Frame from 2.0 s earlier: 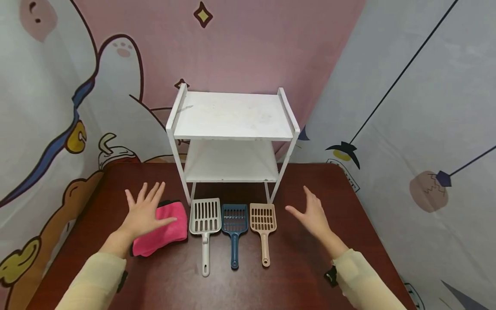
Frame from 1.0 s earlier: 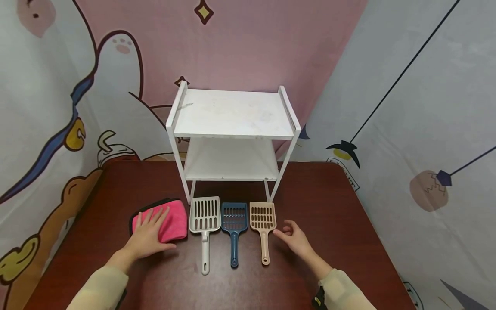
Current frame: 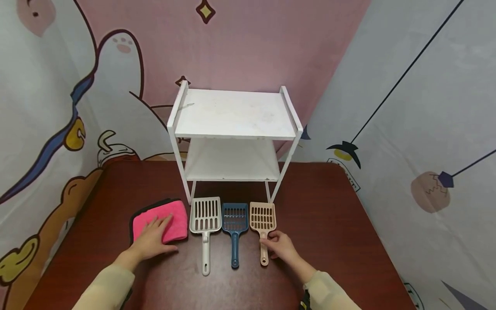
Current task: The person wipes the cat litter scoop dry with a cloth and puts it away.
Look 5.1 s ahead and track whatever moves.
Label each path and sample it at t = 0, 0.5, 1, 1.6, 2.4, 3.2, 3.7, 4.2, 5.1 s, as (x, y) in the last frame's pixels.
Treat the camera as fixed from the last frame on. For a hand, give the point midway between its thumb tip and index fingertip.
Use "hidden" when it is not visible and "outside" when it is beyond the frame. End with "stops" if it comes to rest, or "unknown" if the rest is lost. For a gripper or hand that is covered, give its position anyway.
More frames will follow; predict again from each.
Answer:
pink cloth with black backing: (160, 220) (160, 220) (160, 219) (157, 218) (162, 219) (174, 219) (210, 221) (223, 227) (218, 224)
beige litter scoop: (263, 226) (264, 226) (269, 227) (273, 225) (266, 222) (259, 221) (252, 224) (248, 225) (242, 224)
left hand: (180, 232) (176, 230) (168, 221) (157, 210) (161, 203) (179, 201) (213, 204) (239, 217) (242, 228)
right hand: (270, 240) (269, 246) (279, 243) (288, 239) (283, 234) (276, 232) (270, 234) (262, 234) (254, 230)

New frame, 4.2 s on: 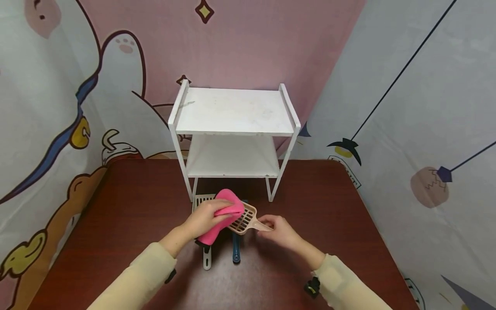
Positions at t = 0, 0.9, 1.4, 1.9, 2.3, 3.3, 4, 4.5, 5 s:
pink cloth with black backing: (220, 218) (219, 216) (214, 217) (203, 219) (219, 216) (210, 214) (203, 218) (219, 223) (212, 219)
beige litter scoop: (248, 220) (242, 219) (237, 220) (237, 219) (237, 220) (237, 218) (242, 215) stops
left hand: (239, 212) (242, 223) (231, 214) (218, 202) (236, 208) (226, 201) (213, 201) (235, 215) (227, 204)
right hand: (262, 229) (254, 226) (252, 228) (255, 227) (251, 227) (251, 225) (260, 223) stops

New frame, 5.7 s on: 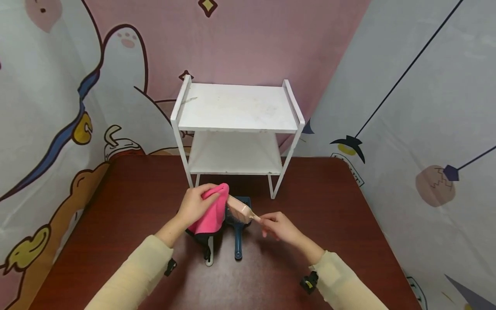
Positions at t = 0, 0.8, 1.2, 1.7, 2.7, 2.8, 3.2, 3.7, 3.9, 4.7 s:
pink cloth with black backing: (212, 214) (223, 219) (216, 216) (207, 217) (182, 201) (180, 201) (172, 200) (168, 200) stops
beige litter scoop: (245, 213) (245, 215) (244, 212) (251, 197) (246, 196) (248, 188) (254, 145) (268, 117) (268, 115) (270, 111)
left hand: (225, 192) (244, 205) (234, 196) (221, 197) (185, 179) (181, 178) (170, 176) stops
right hand: (264, 224) (255, 224) (257, 223) (264, 212) (274, 205) (276, 197) (284, 158) (292, 129) (290, 128) (285, 133)

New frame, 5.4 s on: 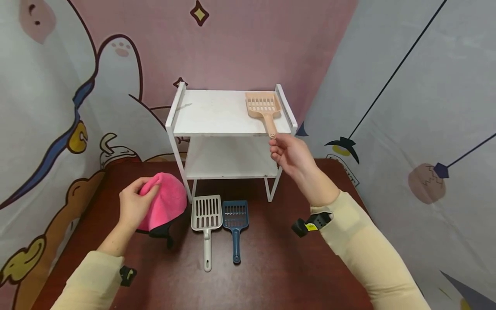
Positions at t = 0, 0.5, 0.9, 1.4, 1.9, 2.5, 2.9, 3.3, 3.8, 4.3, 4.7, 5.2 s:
pink cloth with black backing: (163, 205) (163, 205) (162, 205) (164, 206) (165, 206) (165, 207) (164, 206) (165, 206) (169, 205) (195, 206) (214, 215) (212, 220)
blue litter scoop: (236, 224) (236, 224) (236, 224) (236, 224) (236, 224) (237, 225) (242, 222) (247, 214) (250, 207) (244, 210) (242, 213) (239, 215)
left hand: (162, 182) (162, 182) (161, 182) (163, 183) (164, 185) (164, 185) (163, 185) (163, 183) (175, 182) (205, 186) (234, 207) (235, 218)
right hand: (280, 135) (281, 131) (272, 173) (253, 221) (247, 236) (245, 236) (253, 229) (267, 222) (272, 215) (266, 216) (261, 217) (254, 217)

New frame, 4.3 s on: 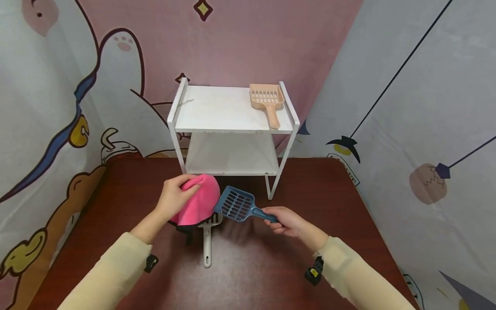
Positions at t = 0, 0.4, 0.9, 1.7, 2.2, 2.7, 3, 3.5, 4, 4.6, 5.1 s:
pink cloth with black backing: (196, 202) (215, 212) (213, 216) (196, 206) (211, 208) (213, 214) (211, 210) (198, 209) (188, 202) (196, 208) (210, 220)
blue litter scoop: (245, 208) (243, 210) (240, 212) (243, 202) (237, 213) (236, 215) (235, 210) (236, 211) (242, 207) stops
left hand: (206, 183) (235, 204) (236, 215) (210, 190) (231, 194) (236, 204) (230, 198) (215, 189) (197, 183) (210, 192) (232, 207)
right hand: (267, 214) (261, 214) (254, 214) (264, 206) (256, 214) (252, 214) (254, 211) (258, 212) (264, 219) (264, 220) (256, 220)

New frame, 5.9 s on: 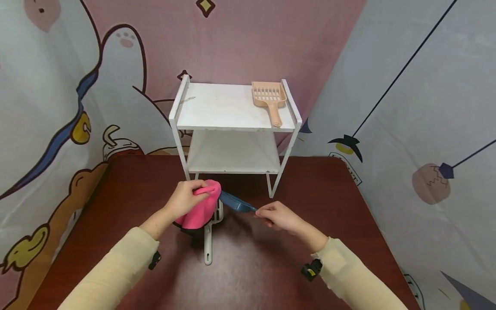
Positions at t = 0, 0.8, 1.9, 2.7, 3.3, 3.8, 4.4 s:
pink cloth with black backing: (199, 208) (195, 202) (211, 206) (211, 200) (209, 202) (205, 205) (180, 200)
blue litter scoop: (242, 205) (243, 208) (237, 214) (238, 210) (239, 208) (249, 204) (255, 181)
left hand: (215, 194) (208, 187) (228, 198) (224, 189) (223, 190) (215, 190) (183, 180)
right hand: (261, 217) (264, 216) (260, 214) (264, 211) (264, 208) (274, 205) (282, 185)

